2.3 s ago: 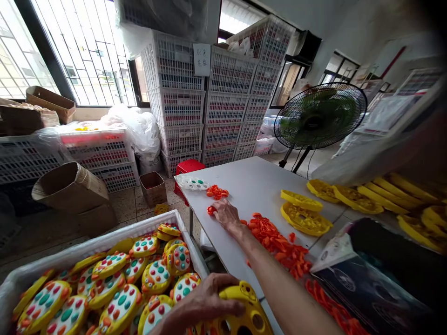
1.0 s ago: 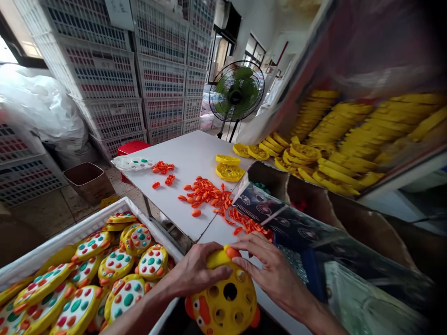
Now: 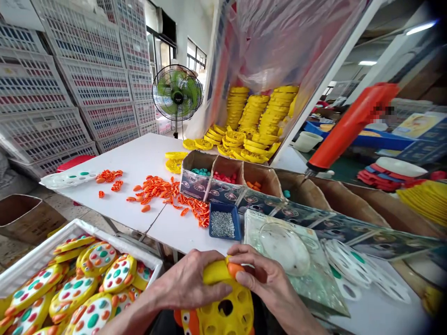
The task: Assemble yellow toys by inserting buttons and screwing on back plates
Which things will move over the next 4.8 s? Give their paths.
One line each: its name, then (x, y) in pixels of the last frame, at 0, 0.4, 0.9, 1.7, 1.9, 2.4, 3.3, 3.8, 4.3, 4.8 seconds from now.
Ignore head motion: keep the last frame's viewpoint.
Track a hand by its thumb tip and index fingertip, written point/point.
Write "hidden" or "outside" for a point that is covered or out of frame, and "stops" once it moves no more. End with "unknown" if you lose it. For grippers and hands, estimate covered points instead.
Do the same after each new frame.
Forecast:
yellow duck toy shell: (223, 305) (243, 323) (248, 326) (249, 330) (248, 331) (243, 329) (259, 311) outside outside outside
orange duck foot piece: (235, 270) (257, 284) (260, 278) (258, 282) (261, 287) (255, 293) (271, 311) (266, 300) (263, 306) (264, 311)
left hand: (229, 289)/(230, 278) (251, 306)/(248, 290) (258, 301)/(250, 288) (258, 307)/(254, 288) (255, 310)/(253, 294) (247, 314)/(244, 295) (259, 321)/(245, 303) (259, 300)/(246, 306) outside/(247, 321) outside/(250, 322)
right hand: (236, 273)/(229, 269) (257, 293)/(247, 277) (263, 284)/(256, 269) (260, 286)/(249, 275) (264, 289)/(251, 270) (260, 299)/(248, 282) (280, 331)/(264, 296) (273, 308)/(262, 290) (273, 318)/(258, 294) (268, 320)/(254, 290)

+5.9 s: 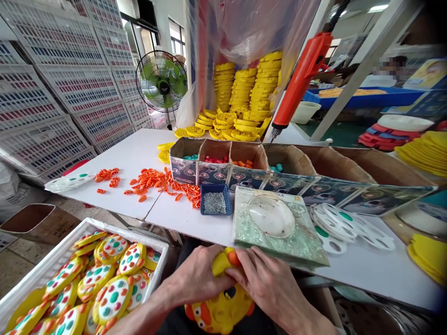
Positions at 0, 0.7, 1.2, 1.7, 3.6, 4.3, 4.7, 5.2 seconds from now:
yellow duck toy shell: (222, 296) (225, 296) (226, 288) (231, 263) (281, 247) (282, 235) stops
orange duck foot piece: (233, 258) (235, 263) (235, 261) (264, 250) (329, 278) (325, 262) stops
white perforated disc with green center: (337, 221) (337, 221) (337, 221) (337, 221) (337, 221) (337, 221) (340, 213) (367, 205)
left hand: (233, 277)/(227, 272) (232, 289)/(228, 276) (230, 284)/(225, 272) (216, 229)/(216, 230) (273, 229)/(259, 216) (281, 221)/(261, 208) stops
right hand: (231, 264)/(236, 256) (230, 269)/(233, 254) (229, 268)/(221, 250) (263, 258)/(256, 237) unknown

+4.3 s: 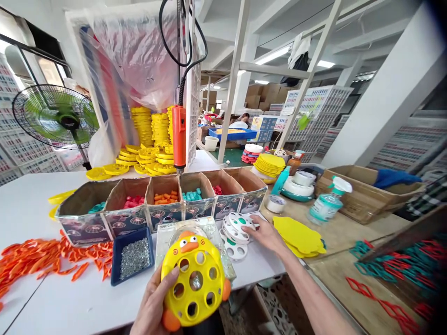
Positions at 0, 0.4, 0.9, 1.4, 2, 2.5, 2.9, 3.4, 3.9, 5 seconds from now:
yellow duck toy shell: (193, 277) (194, 276) (194, 275) (188, 274) (178, 271) (183, 271) (181, 266) (179, 263) (178, 263) (185, 262)
orange duck foot piece: (226, 289) (226, 290) (226, 289) hidden hidden hidden hidden hidden (212, 274) (209, 294)
white perforated disc with green center: (238, 224) (240, 225) (244, 217) (213, 300) (189, 290) (188, 288) (184, 275) (185, 271) (184, 270) (174, 281)
left hand: (186, 265)/(178, 251) (186, 264)/(176, 250) (188, 265)/(177, 251) (182, 261)/(189, 249) (178, 270)/(182, 251) (175, 261)/(177, 252) (169, 254)/(172, 247) (169, 254)/(170, 244) (172, 263)/(161, 241) (169, 268)/(158, 232)
right hand: (244, 226)/(249, 217) (245, 228)/(251, 216) (252, 222)/(254, 208) (228, 268)/(214, 251) (212, 270)/(213, 248) (206, 279)/(208, 256) (194, 297)/(203, 248) (192, 283)/(202, 241) (192, 283)/(198, 238) (198, 297)/(202, 264)

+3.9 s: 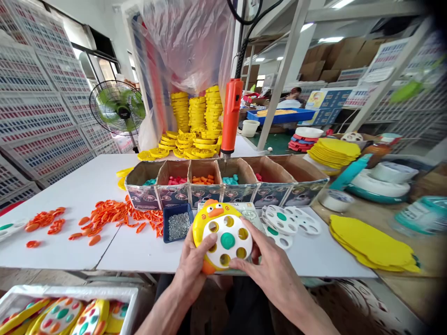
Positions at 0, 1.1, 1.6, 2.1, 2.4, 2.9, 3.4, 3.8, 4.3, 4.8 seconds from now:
yellow duck toy shell: (220, 234) (229, 234) (226, 238) (226, 235) (223, 235) (224, 232) (222, 231) (223, 232) (220, 230) (220, 229)
orange duck foot piece: (255, 251) (255, 266) (251, 272) (253, 266) (254, 264) (252, 267) (247, 267) (243, 268) (238, 268) (244, 256)
white perforated disc with green center: (228, 241) (222, 246) (219, 250) (217, 252) (217, 251) (214, 243) (211, 244) (211, 245) (208, 241) (210, 240)
left hand: (217, 232)/(203, 214) (217, 235)/(202, 205) (214, 236)/(201, 204) (220, 234)/(200, 211) (222, 232)/(198, 209) (229, 244)/(200, 201) unknown
right hand: (233, 254)/(239, 217) (243, 265)/(245, 241) unknown

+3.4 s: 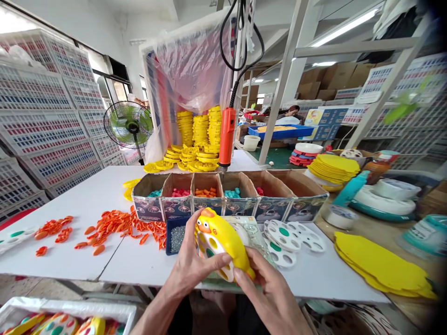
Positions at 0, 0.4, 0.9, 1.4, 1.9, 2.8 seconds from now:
orange duck foot piece: (248, 279) (244, 279) (240, 280) (246, 268) (246, 270) (254, 267)
white perforated disc with green center: (214, 255) (213, 256) (211, 252) (213, 252) (210, 254) (228, 245)
right hand: (235, 263)/(228, 253) (235, 269)/(234, 265) (234, 266)/(230, 260) (233, 262)/(231, 256) (230, 262)/(228, 254) (247, 242)/(242, 238)

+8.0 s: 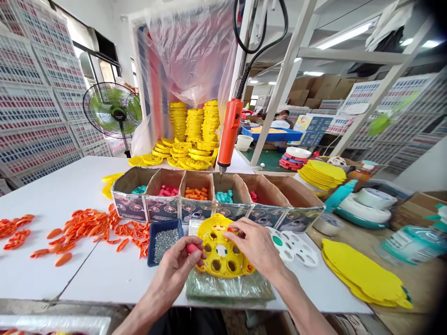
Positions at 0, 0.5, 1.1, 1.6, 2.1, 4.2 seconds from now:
orange button: (231, 231) hidden hidden hidden hidden (225, 238)
red button: (193, 248) (205, 246) (220, 255) (228, 228) (217, 230) (212, 237)
left hand: (200, 250)/(203, 247) (201, 238)/(204, 241) (215, 249)/(217, 246) (231, 314)/(231, 296) (222, 309)/(224, 295) unknown
right hand: (227, 231)/(227, 232) (225, 240)/(221, 233) (222, 256)/(217, 251) (229, 231)/(223, 224) (225, 232)/(212, 231) (219, 204)/(219, 201)

